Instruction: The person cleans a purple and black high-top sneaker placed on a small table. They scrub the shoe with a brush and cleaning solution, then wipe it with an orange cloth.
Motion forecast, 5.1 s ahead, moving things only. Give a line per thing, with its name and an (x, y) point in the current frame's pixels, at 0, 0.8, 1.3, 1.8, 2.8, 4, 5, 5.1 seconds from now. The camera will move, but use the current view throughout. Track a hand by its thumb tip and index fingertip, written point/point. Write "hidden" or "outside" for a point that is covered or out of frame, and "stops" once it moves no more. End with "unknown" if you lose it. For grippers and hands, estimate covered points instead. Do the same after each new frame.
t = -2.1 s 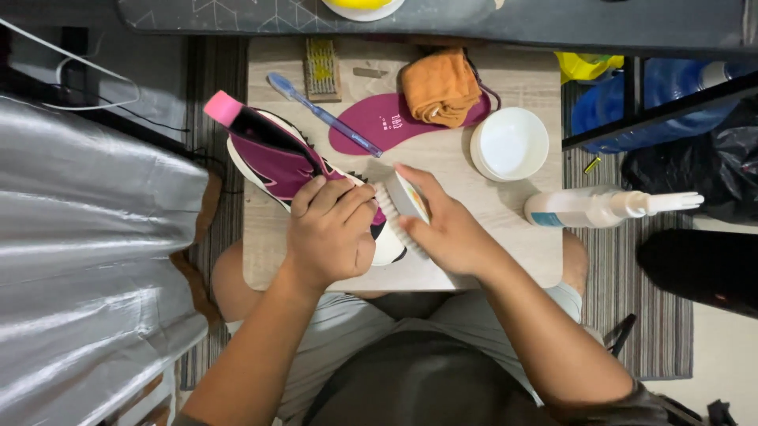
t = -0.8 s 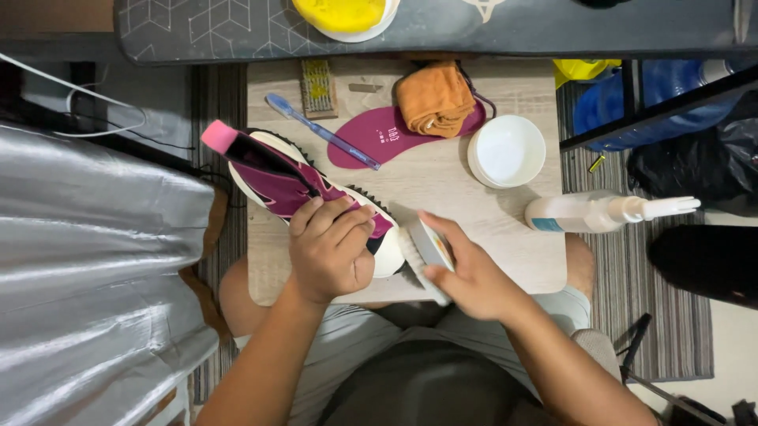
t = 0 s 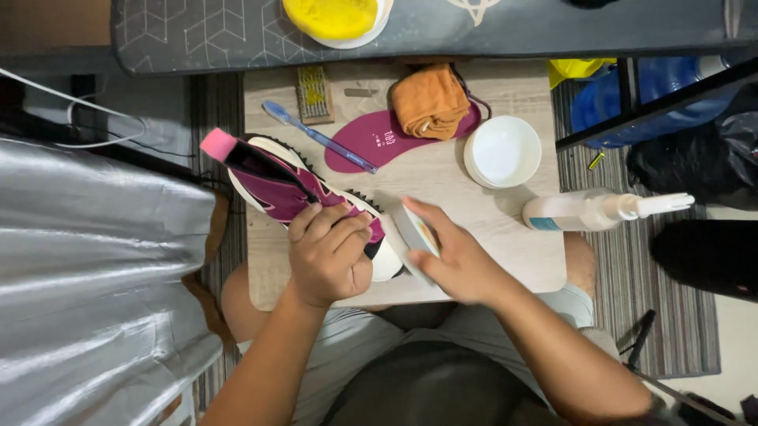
purple and black high-top sneaker: (303, 204) (305, 203) (304, 203) (307, 206) (293, 218) (289, 225) (294, 238) (294, 240)
oval white scrub brush: (413, 240) (405, 230) (429, 273) (389, 201) (409, 250) (418, 180) (460, 235) (463, 234)
left hand: (352, 242)/(371, 238) (354, 244)/(370, 238) (354, 245)/(371, 237) (355, 246)/(369, 236) (371, 198)/(343, 189) (359, 190)/(339, 198) (364, 224)/(349, 218) (365, 224)/(350, 218)
right hand: (412, 254)/(405, 194) (402, 242)/(400, 184) (432, 289)/(437, 227) (386, 204)/(380, 153) (385, 278)/(425, 219) (407, 191)/(444, 131) (484, 208)/(443, 217) (495, 212)/(461, 210)

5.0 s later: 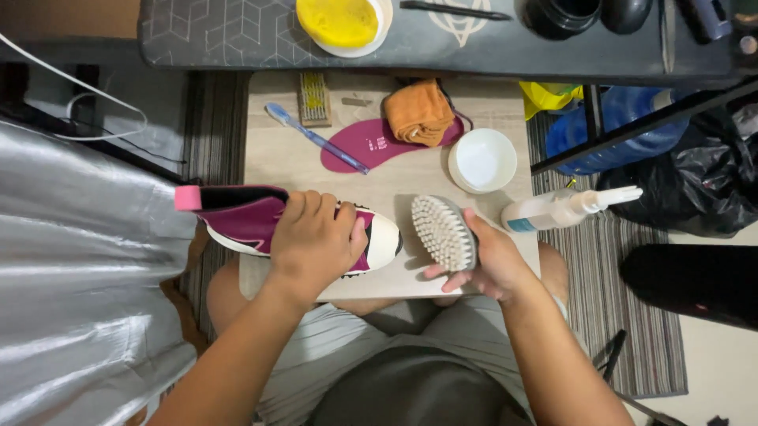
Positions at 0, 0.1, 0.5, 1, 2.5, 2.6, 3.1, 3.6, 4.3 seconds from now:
orange cloth: (418, 114) (418, 114) (418, 114) (418, 114) (370, 226) (368, 229) (384, 243) (386, 264) (384, 268)
right hand: (466, 208)/(429, 218) (476, 214)/(446, 213) (456, 232)/(486, 209) (418, 163)/(423, 124) (370, 229)/(361, 202) (368, 237)/(363, 207) (382, 276)/(369, 254) (377, 290)/(368, 281) (381, 293)/(375, 277)

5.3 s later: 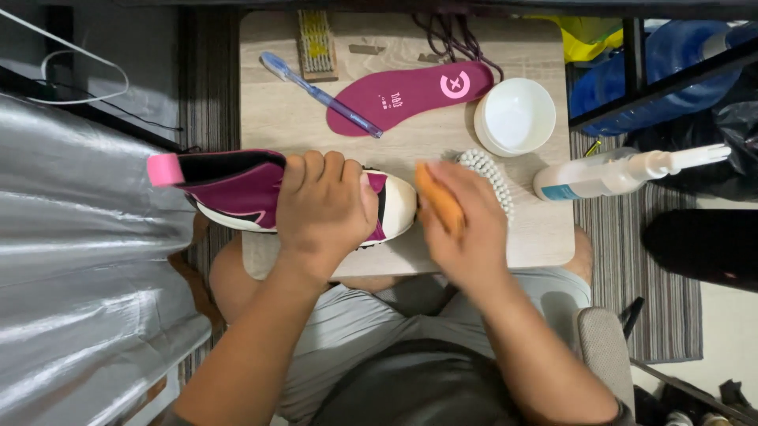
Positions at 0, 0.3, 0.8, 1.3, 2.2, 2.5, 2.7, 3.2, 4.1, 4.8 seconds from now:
purple and black high-top sneaker: (290, 196) (290, 199) (290, 196) (299, 190) (307, 186) (296, 200) (279, 215) (258, 233) (284, 208) (321, 195)
orange cloth: (439, 199) (419, 195) (389, 190) (446, 210) (442, 250) (424, 246) (417, 257) (409, 264) (404, 288) (413, 293)
left hand: (360, 178)/(350, 185) (362, 181)/(349, 187) (359, 174)/(350, 183) (367, 181)/(358, 182) (373, 207)/(367, 199) (358, 254)/(345, 229) (342, 277)/(328, 241) (364, 319)/(329, 254) (359, 285)/(343, 267) (363, 275)/(382, 258)
right hand: (425, 198)/(432, 167) (377, 140)/(372, 172) (377, 185)/(381, 169) (437, 211)/(444, 189) (441, 245)/(435, 235) (420, 231)/(412, 210) (403, 249)/(404, 218) (394, 266)/(392, 238) (387, 286)/(381, 268) (399, 290)/(393, 275)

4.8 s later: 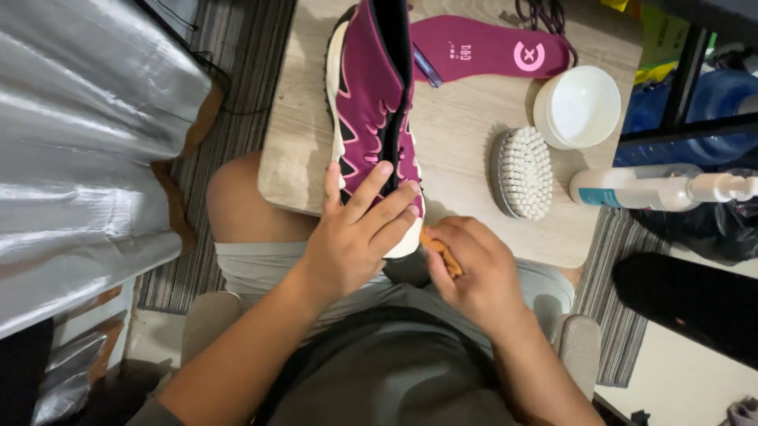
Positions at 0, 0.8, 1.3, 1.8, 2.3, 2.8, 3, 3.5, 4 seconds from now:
purple and black high-top sneaker: (374, 124) (378, 127) (380, 124) (381, 120) (386, 114) (411, 101) (407, 95) stops
orange cloth: (441, 253) (462, 221) (414, 278) (423, 201) (439, 251) (521, 209) (469, 191) (459, 214) (457, 196)
left hand: (395, 222)/(419, 209) (392, 227)/(414, 212) (399, 223)/(412, 212) (397, 222)/(408, 192) (409, 208)/(421, 181) (491, 142)/(489, 154) (472, 119)/(460, 121) (486, 131)/(454, 135) (478, 123)/(454, 122)
right hand: (427, 247)/(424, 230) (451, 220)/(466, 204) (410, 278)/(410, 267) (428, 229)/(418, 203) (432, 292)/(410, 275) (536, 224)/(544, 198) (450, 223)/(451, 189) (446, 247)/(430, 236) (436, 214)/(450, 178)

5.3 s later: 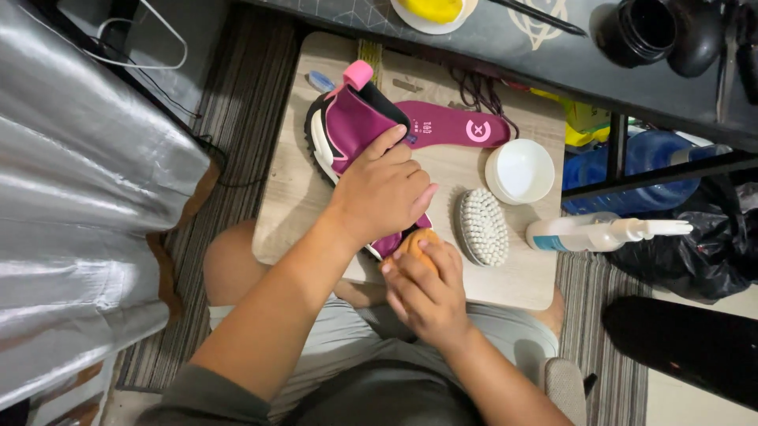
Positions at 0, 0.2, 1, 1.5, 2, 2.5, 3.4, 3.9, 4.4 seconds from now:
orange cloth: (419, 248) (420, 258) (428, 243) (454, 277) (429, 266) (419, 257) (423, 267) (412, 256) (456, 263)
right hand: (385, 280)/(385, 270) (390, 290)/(387, 280) (423, 250)/(423, 229) (446, 277)/(452, 257) (417, 273)/(421, 261) (402, 262)/(406, 244) (406, 279)/(400, 272) (393, 273)/(392, 272) (444, 269)/(447, 250)

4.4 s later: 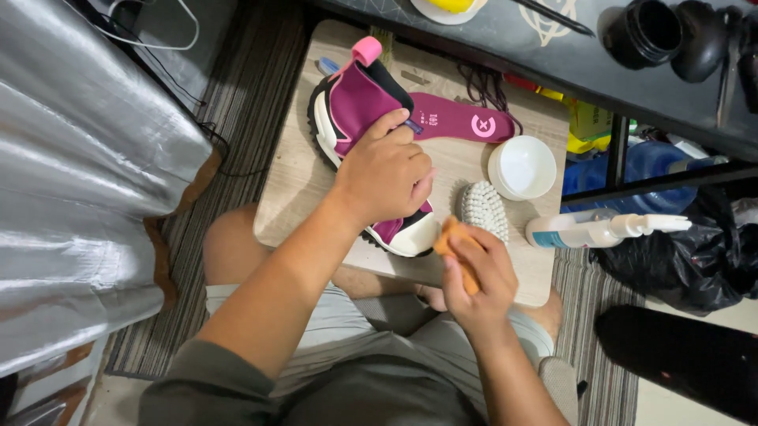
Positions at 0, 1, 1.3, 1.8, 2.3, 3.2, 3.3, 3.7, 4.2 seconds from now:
purple and black high-top sneaker: (373, 154) (369, 161) (366, 158) (345, 206) (335, 239) (342, 228) (346, 235) (347, 242) (348, 244)
orange cloth: (457, 250) (444, 258) (435, 273) (434, 281) (438, 300) (443, 320) (440, 311) (418, 311) (446, 306)
left hand: (433, 168)/(416, 172) (370, 213)/(321, 172) (281, 100)/(263, 76) (246, 173)/(207, 129) (204, 243)/(178, 187) (288, 276)/(316, 212) (300, 298)/(318, 235) (326, 278)/(298, 214) (349, 313)/(314, 222)
right hand: (445, 255)/(449, 236) (435, 261)/(451, 226) (451, 259)/(448, 220) (443, 260)/(431, 232) (454, 269)/(430, 255) (467, 331)/(442, 276) (435, 312)/(422, 273) (402, 320)/(418, 279) (453, 320)/(423, 277)

